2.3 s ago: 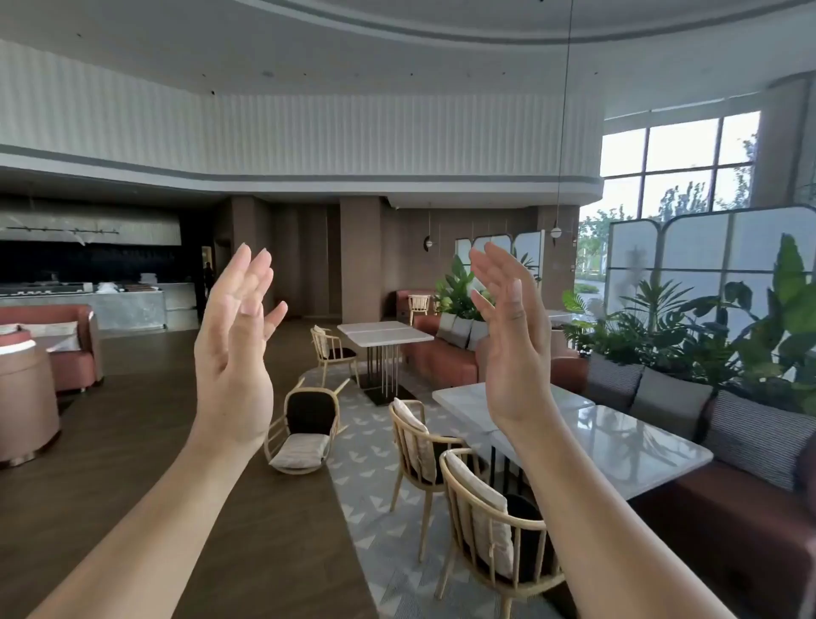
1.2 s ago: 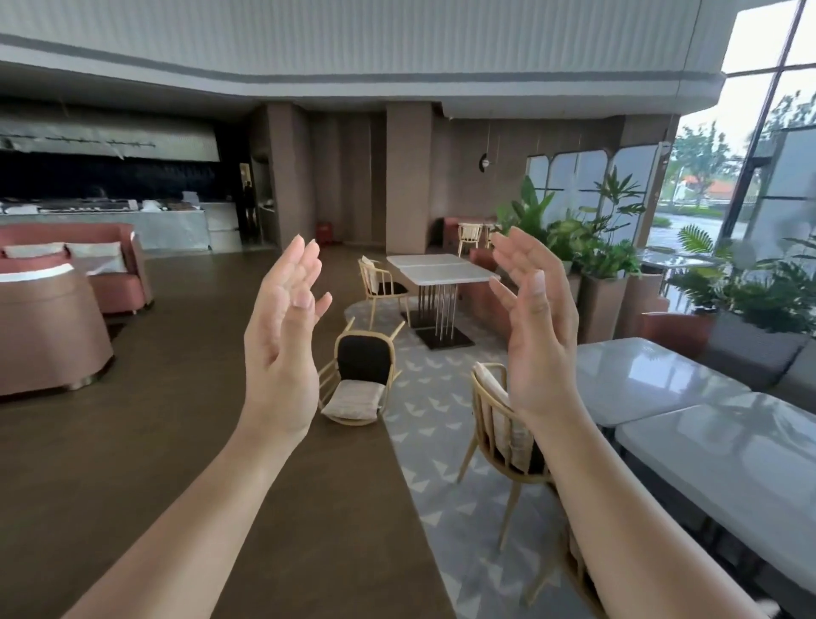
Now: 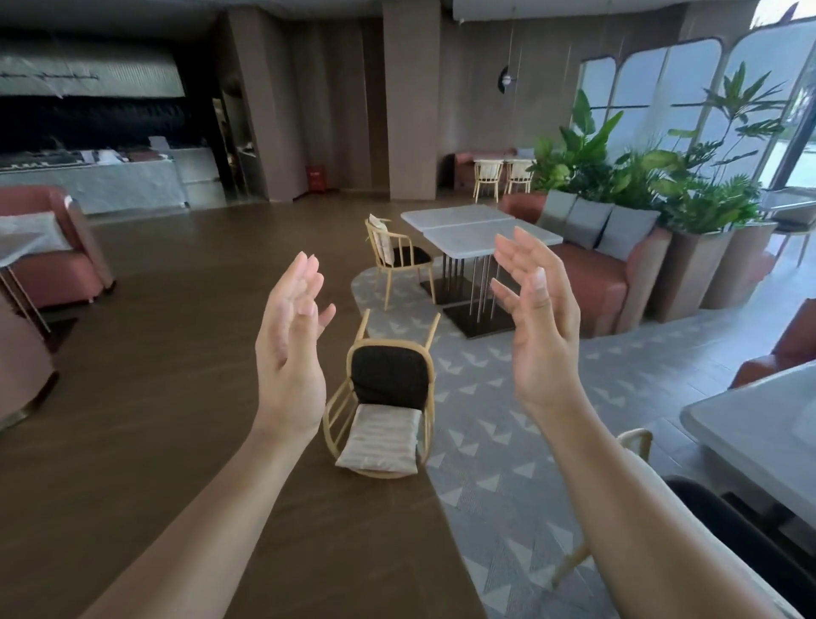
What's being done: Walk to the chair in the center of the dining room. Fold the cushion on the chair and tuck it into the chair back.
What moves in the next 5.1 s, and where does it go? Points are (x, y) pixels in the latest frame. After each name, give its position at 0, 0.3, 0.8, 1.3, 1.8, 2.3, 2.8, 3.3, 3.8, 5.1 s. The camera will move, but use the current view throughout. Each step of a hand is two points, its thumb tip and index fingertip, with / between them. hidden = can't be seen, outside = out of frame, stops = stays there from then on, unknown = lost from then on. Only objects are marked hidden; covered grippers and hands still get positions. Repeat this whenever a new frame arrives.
wooden armchair with dark seat and striped cushion: (388, 398) (388, 398) (388, 398) (388, 398) (388, 398) (392, 404) (392, 402) (389, 358) (392, 327) (403, 291)
left hand: (304, 293)/(302, 252) (312, 238)/(311, 220) (343, 241)/(341, 233) (352, 307)/(349, 309) (362, 402)/(355, 400) (351, 465)/(356, 432) (349, 459)/(356, 432) (345, 393)/(352, 371) (348, 346)/(360, 325) (398, 290)/(396, 279)
right hand: (529, 265)/(511, 233) (437, 228)/(436, 213) (414, 233)/(416, 231) (407, 299)/(411, 301) (402, 387)/(410, 392) (403, 470)/(413, 441) (403, 464)/(412, 439) (398, 397)/(411, 381) (396, 341)/(394, 318) (395, 291)/(398, 280)

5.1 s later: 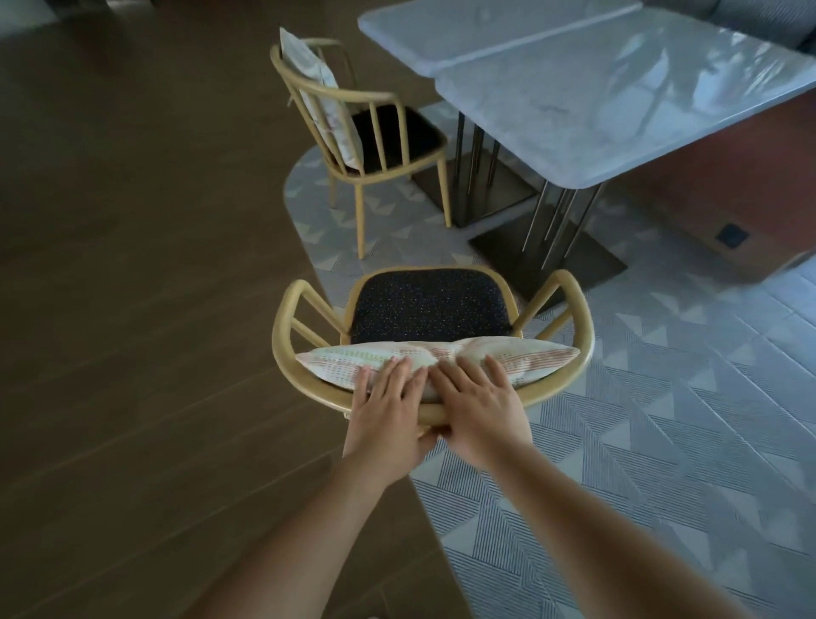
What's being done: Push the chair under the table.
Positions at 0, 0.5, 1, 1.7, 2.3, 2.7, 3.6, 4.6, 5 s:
wooden armchair with dark seat and striped cushion: (431, 332) (420, 302) (427, 280) (341, 199) (376, 124) (371, 95) (392, 90) (394, 98) (403, 109)
left hand: (441, 422)/(420, 358) (352, 379)/(281, 407) (363, 383)/(335, 370) (291, 274)/(287, 261) (330, 180)/(332, 174) (335, 156)/(342, 153) (357, 150)/(363, 152) (352, 166)/(357, 161) (365, 174)/(372, 172)
right hand: (430, 427)/(429, 362) (512, 375)/(602, 372) (512, 387)/(527, 377) (386, 308)/(420, 318) (394, 226)/(412, 232) (377, 204)/(394, 213) (395, 197)/(415, 209) (394, 199)/(425, 216) (411, 223)/(440, 242)

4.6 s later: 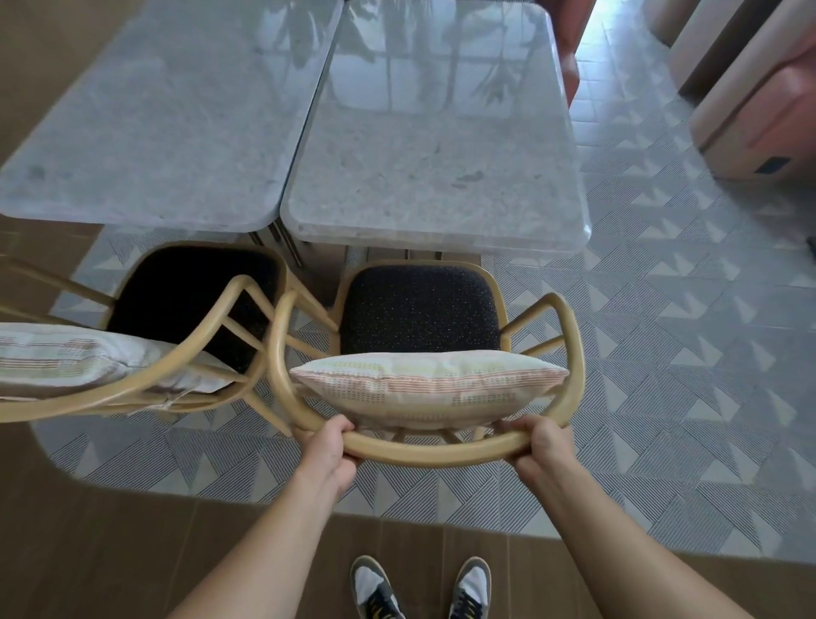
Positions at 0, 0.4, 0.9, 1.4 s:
wooden armchair with dark seat and striped cushion: (422, 345) (462, 351) (414, 350) (403, 339)
left hand: (352, 431)/(319, 409) (395, 428)/(367, 405) (334, 430)/(304, 402) (323, 420)/(303, 400)
right hand: (503, 432)/(534, 407) (553, 436)/(574, 415) (489, 440)/(518, 418) (472, 431)/(510, 408)

